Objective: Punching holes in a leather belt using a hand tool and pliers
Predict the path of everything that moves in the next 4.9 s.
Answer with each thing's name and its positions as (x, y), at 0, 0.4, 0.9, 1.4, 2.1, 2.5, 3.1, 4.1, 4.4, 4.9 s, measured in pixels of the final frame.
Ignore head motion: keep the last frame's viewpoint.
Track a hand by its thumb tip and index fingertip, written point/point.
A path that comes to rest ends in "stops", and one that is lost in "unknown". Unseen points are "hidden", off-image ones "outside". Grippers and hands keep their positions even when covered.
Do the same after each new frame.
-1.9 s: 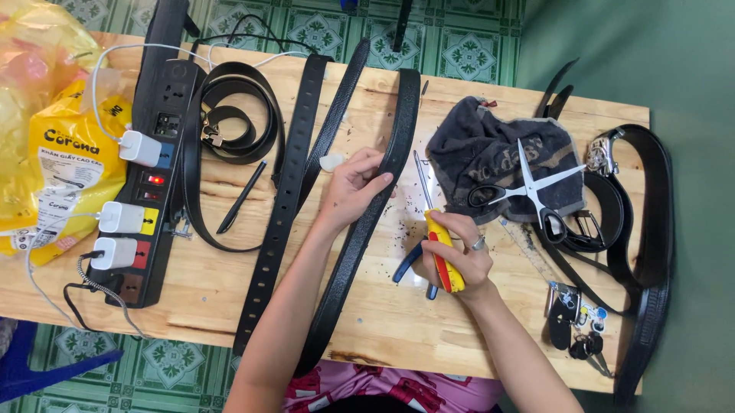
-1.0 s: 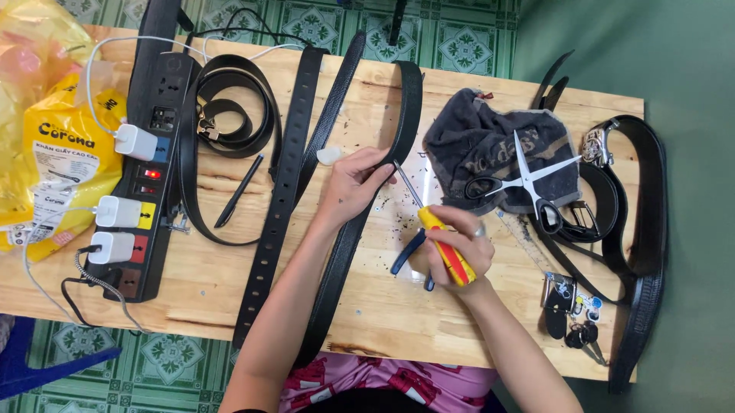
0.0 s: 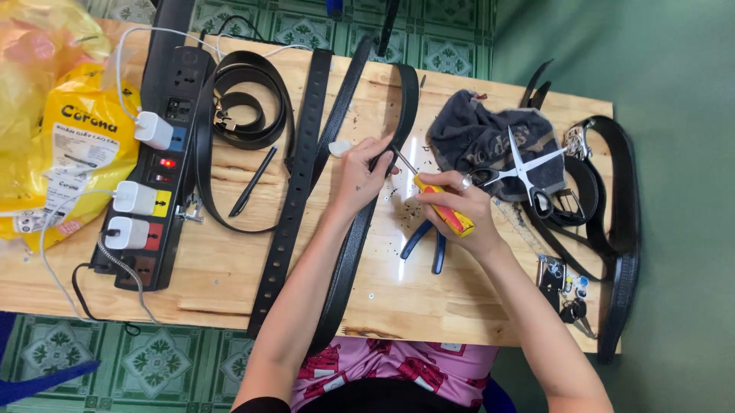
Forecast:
black leather belt strap: (365, 212) (361, 215) (368, 218) (374, 221) (371, 213) (371, 207) (409, 204) stops
yellow and red screwdriver: (436, 197) (402, 180) (409, 175) (420, 199) (480, 284) (469, 198) (502, 204) stops
left hand: (390, 153)/(398, 130) (392, 155)/(402, 137) (396, 174)/(414, 134) (412, 190)/(423, 173) (410, 166)/(406, 137) (387, 145)/(401, 121) (424, 175)/(427, 154) (422, 172)/(426, 151) stops
right hand: (420, 199)/(415, 198) (399, 179)/(391, 179) (403, 178)/(399, 177) (385, 210)/(404, 219) (435, 317)/(455, 325) (452, 235)/(446, 226) (428, 183)/(428, 180) (430, 185)/(426, 177) stops

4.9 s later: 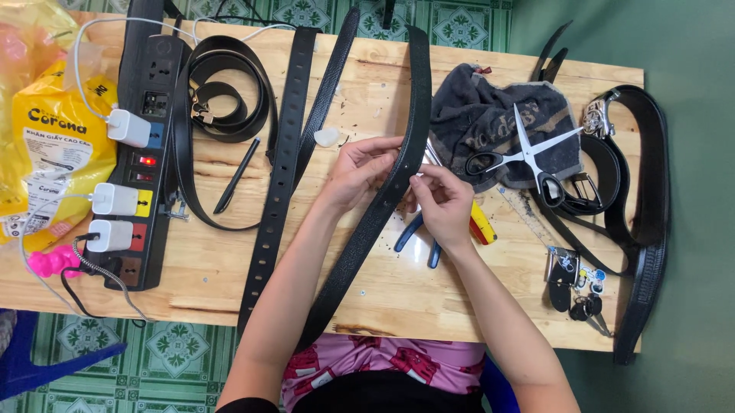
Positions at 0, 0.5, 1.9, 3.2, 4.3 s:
black leather belt strap: (389, 195) (378, 196) (400, 198) (401, 187) (405, 187)
left hand: (401, 161)/(406, 137) (391, 153)/(386, 127) (403, 194)/(409, 177) (418, 190)/(413, 139) (417, 178)/(414, 164)
right hand: (413, 178)/(409, 166) (376, 207)/(381, 211) (415, 192)/(414, 171) (418, 178)/(418, 161) (422, 173)/(427, 151)

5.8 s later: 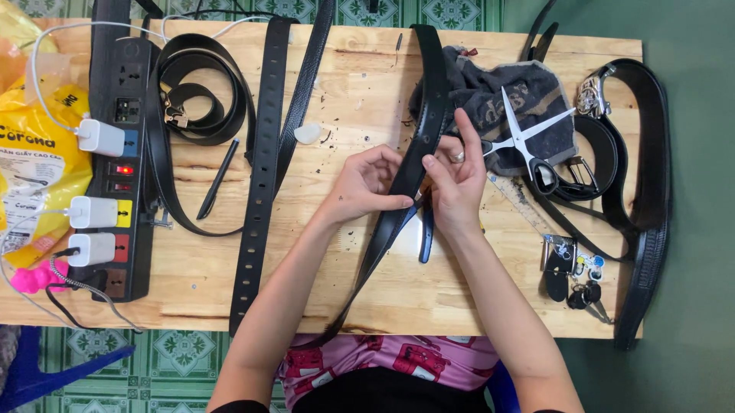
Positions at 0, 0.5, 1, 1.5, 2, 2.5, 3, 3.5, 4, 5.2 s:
black leather belt strap: (407, 184) (402, 181) (395, 186) (405, 200) (370, 265) (374, 241) (373, 208) (372, 207) (362, 203) (367, 202)
black-handled scissors: (518, 140) (518, 140) (518, 140) (518, 140) (518, 140) (518, 140) (518, 140) (522, 140) (463, 167) (442, 173)
left hand: (416, 204)/(408, 168) (415, 198)/(408, 166) (398, 189)/(399, 164) (421, 225)/(421, 144) (369, 354)/(356, 347) (375, 222)/(368, 193) (391, 174)/(392, 160) (391, 168)/(393, 157) (380, 159)/(386, 151) (384, 166)/(391, 157)
right hand: (426, 158)/(462, 115) (417, 174)/(444, 122) (414, 169)/(434, 132) (424, 163)/(444, 133) (386, 201)/(410, 164) (391, 199)/(425, 156) (474, 163)/(471, 131) (525, 155)/(528, 132) (482, 163)/(470, 162) (457, 174)/(443, 174)

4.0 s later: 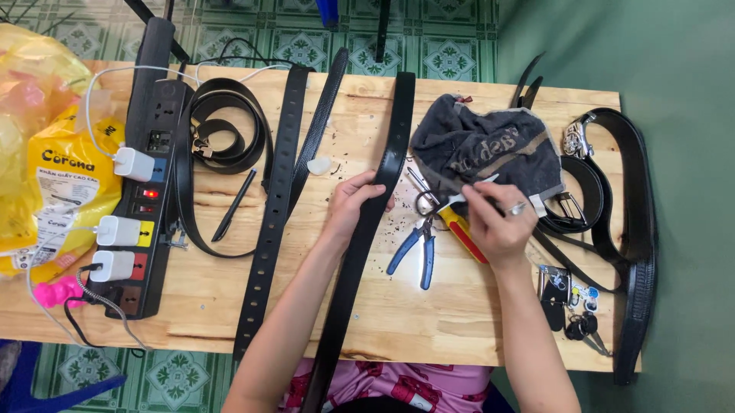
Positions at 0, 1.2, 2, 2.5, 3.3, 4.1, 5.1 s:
black-handled scissors: (459, 197) (440, 201) stops
right hand: (476, 193)/(465, 192) (453, 201)/(441, 201) (455, 199)/(440, 200) (454, 200)/(440, 200) (456, 198)/(442, 201) (455, 198)/(442, 201) (450, 204)/(439, 206)

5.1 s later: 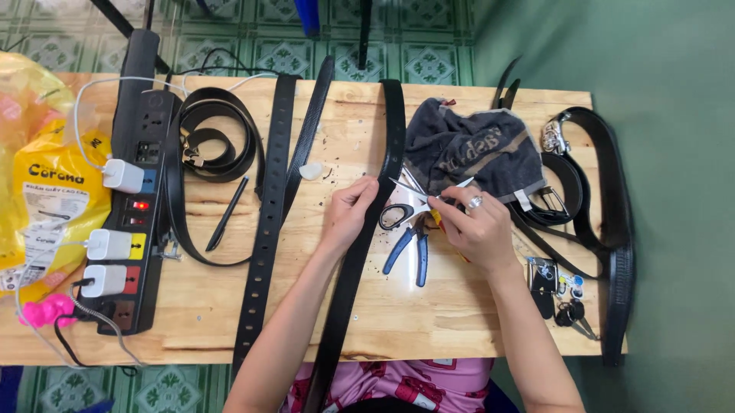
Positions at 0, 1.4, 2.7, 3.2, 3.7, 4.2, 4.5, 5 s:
black leather belt strap: (364, 233) (342, 251) (347, 245) stops
black-handled scissors: (430, 202) (398, 206) (398, 194) (407, 195) (401, 190) (409, 196) stops
right hand: (443, 201)/(433, 203) (421, 214)/(415, 212) (413, 201)/(408, 201) (414, 205)/(409, 200) (423, 197)/(415, 203) (413, 207)/(407, 205) (420, 207)/(409, 202) (430, 205)/(420, 203)

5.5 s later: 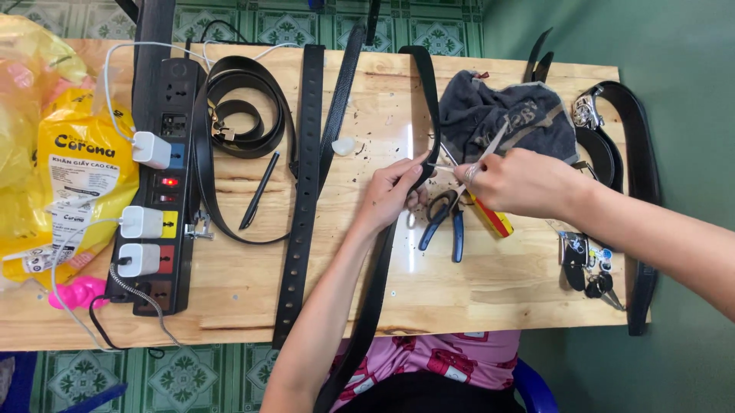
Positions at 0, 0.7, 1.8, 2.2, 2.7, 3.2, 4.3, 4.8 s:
yellow and red screwdriver: (480, 201) (480, 201) (480, 201) (480, 201) (480, 201) (480, 201) (471, 197) (463, 210)
right hand: (485, 173)/(476, 177) (491, 174)/(475, 179) (468, 188)/(457, 177) (488, 177)/(468, 178) (467, 188)/(470, 192) (486, 207)/(495, 133) (477, 186)/(467, 183) (485, 160)/(480, 160)

